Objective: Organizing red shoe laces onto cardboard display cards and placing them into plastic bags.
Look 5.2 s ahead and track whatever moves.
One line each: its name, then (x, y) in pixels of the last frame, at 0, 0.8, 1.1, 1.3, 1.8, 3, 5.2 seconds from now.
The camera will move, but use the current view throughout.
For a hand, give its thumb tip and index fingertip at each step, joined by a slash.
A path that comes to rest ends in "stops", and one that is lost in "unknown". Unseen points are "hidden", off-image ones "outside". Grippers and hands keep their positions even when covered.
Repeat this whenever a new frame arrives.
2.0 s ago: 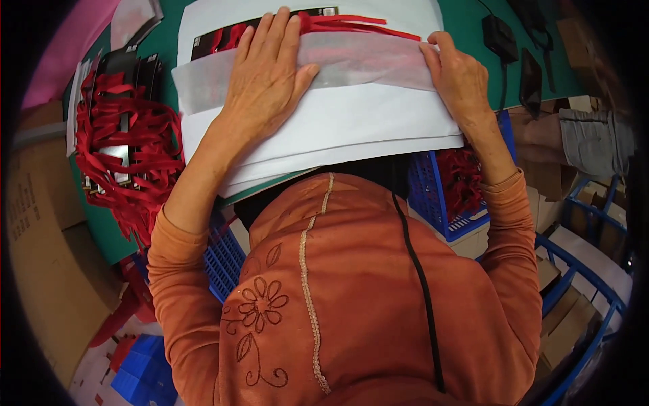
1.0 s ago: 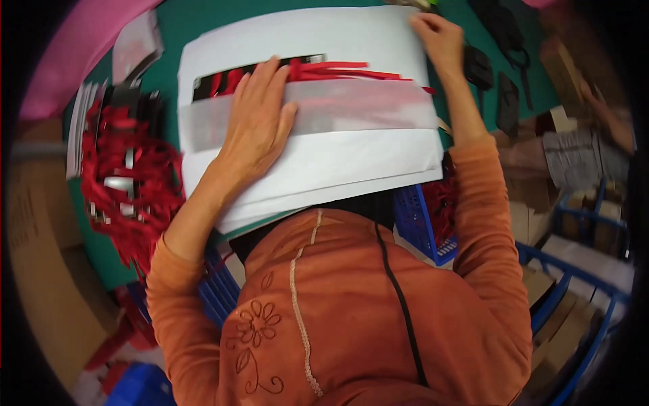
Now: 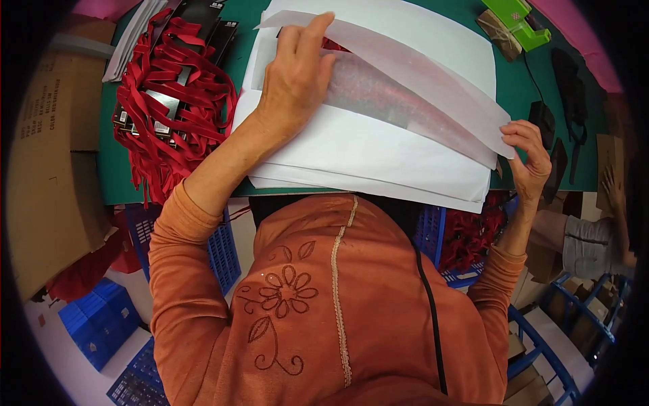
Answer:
left hand: (332, 57)/(334, 47) (330, 55)/(330, 37) (316, 79)/(320, 62) (314, 75)/(320, 59) (310, 83)/(319, 64) (320, 59)/(328, 47) unknown
right hand: (503, 151)/(504, 140) (362, 72)/(358, 55) (361, 62)/(357, 50) (362, 62)/(356, 49) (362, 71)/(351, 62) (362, 78)/(352, 70) (538, 33)/(537, 36)

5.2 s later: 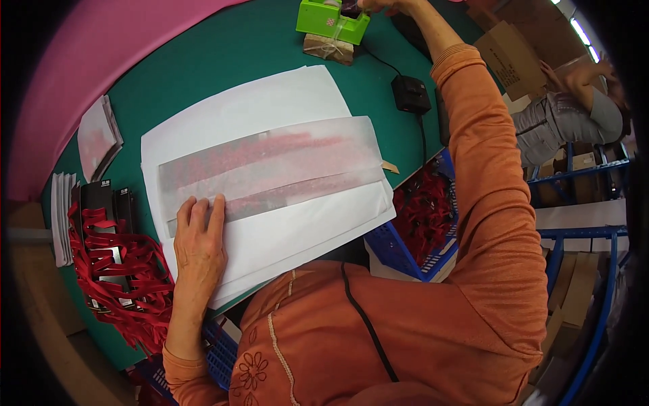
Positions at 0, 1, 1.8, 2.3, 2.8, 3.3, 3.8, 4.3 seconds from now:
tissue paper wrap with carded red ribbons: hidden (268, 174) (238, 186) (241, 186) (237, 205) (229, 196) (232, 192) (238, 191)
small piece of clear tape: hidden (366, 19) (191, 200) (192, 200) (183, 215) (189, 215) (194, 210) hidden
right hand: (365, 12)/(367, 15) (365, 20)/(367, 19) (222, 174)/(205, 170) (214, 177)/(203, 175) (202, 202)/(191, 198) (203, 184)/(204, 175) (210, 187)/(208, 183) (211, 191)/(214, 186)

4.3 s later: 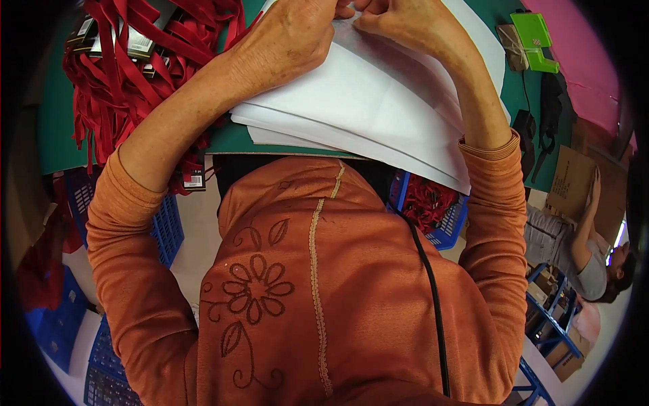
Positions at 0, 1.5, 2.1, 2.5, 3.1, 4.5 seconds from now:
tissue paper wrap with carded red ribbons: (396, 51) (427, 67) (425, 65) (431, 71) (437, 69) (383, 16)
left hand: (330, 18)/(339, 12) (435, 93)/(462, 66) (428, 125)/(446, 84) (437, 112)/(436, 110) (455, 123)/(453, 125) (404, 112)/(409, 102)
right hand: (360, 24)/(361, 23) (501, 98)/(506, 96) (500, 98)/(494, 94) (505, 111)/(499, 111) (511, 119)/(492, 111) (486, 19)/(427, 11)

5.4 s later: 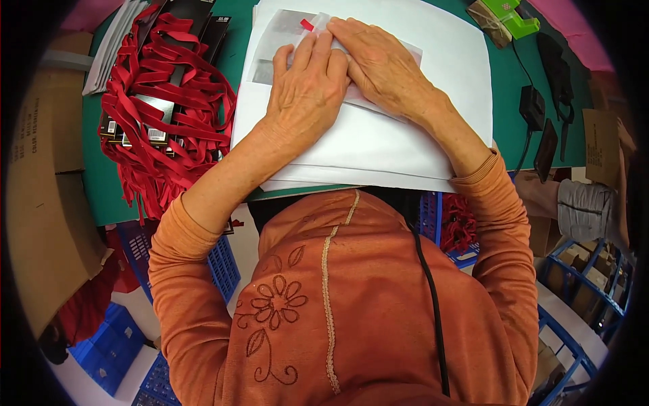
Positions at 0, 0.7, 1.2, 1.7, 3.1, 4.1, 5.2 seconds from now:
tissue paper wrap with carded red ribbons: (340, 61) (353, 66) (342, 61) (309, 52) outside outside outside
left hand: (345, 74)/(336, 61) (342, 81)/(328, 42) (345, 79)/(325, 38) (286, 9)/(271, 19) outside outside (139, 29)/(137, 30)
right hand: (344, 56)/(335, 31) (371, 21)/(361, 15) (346, 69)/(358, 30) (345, 64)/(354, 25) outside outside outside

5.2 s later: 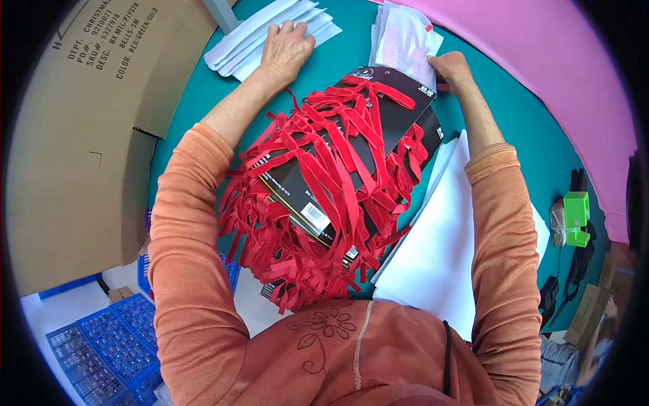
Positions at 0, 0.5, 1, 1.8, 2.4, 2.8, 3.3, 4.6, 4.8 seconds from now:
tissue paper wrap with carded red ribbons: (408, 46) (394, 43) (356, 34) (351, 38) (358, 40) (357, 30) (372, 30) stops
bunch of black cards with red ribbon bows: (343, 150) (343, 150) (343, 150) (343, 150) (343, 150) (343, 150) (343, 150) (343, 141) (352, 123)
left hand: (308, 43)/(304, 42) (327, 39)/(323, 37) (317, 27)/(312, 29) (259, 21)/(237, 22) (221, 49)/(214, 55) (228, 44)/(216, 55) (374, 95)/(341, 80) (278, 73)/(282, 63) (245, 42)/(259, 43)
right hand: (417, 55)/(424, 64) (417, 59)/(423, 68) (379, 43)/(386, 51) (381, 40)/(386, 53) (388, 42)/(393, 58) (385, 34)/(391, 50) (456, 76)/(453, 67) (418, 66)/(410, 65) (491, 54)/(479, 53)

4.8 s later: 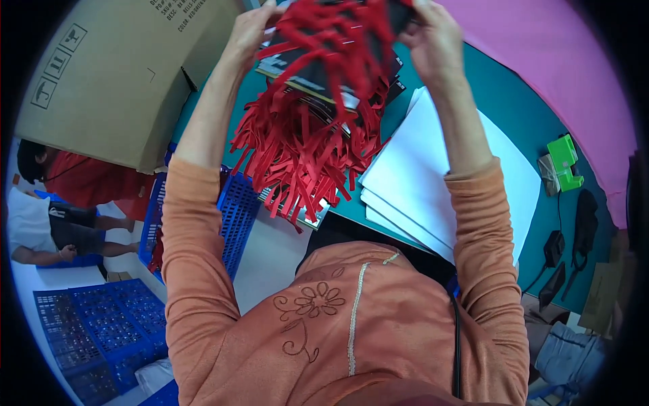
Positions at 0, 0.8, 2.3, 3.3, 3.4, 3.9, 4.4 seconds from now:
bunch of black cards with red ribbon bows: (335, 41) (431, 126) (436, 120) (495, 158) (498, 161) (478, 156) (482, 153)
stack of long white paper packets: (286, 19) (289, 22) (293, 17) (300, 25) stops
left hand: (276, 12)/(283, 17) (280, 21)/(275, 21) (290, 36)/(290, 23) (507, 58)/(509, 73) (515, 68)/(516, 83) (500, 62)/(494, 78) (489, 63)/(488, 81)
right hand: outside/(407, 1) (476, 103)/(470, 102) (481, 98)/(473, 95) (523, 150)/(512, 138) (522, 156)/(512, 142) (500, 164)/(492, 140) (497, 169)/(484, 148)

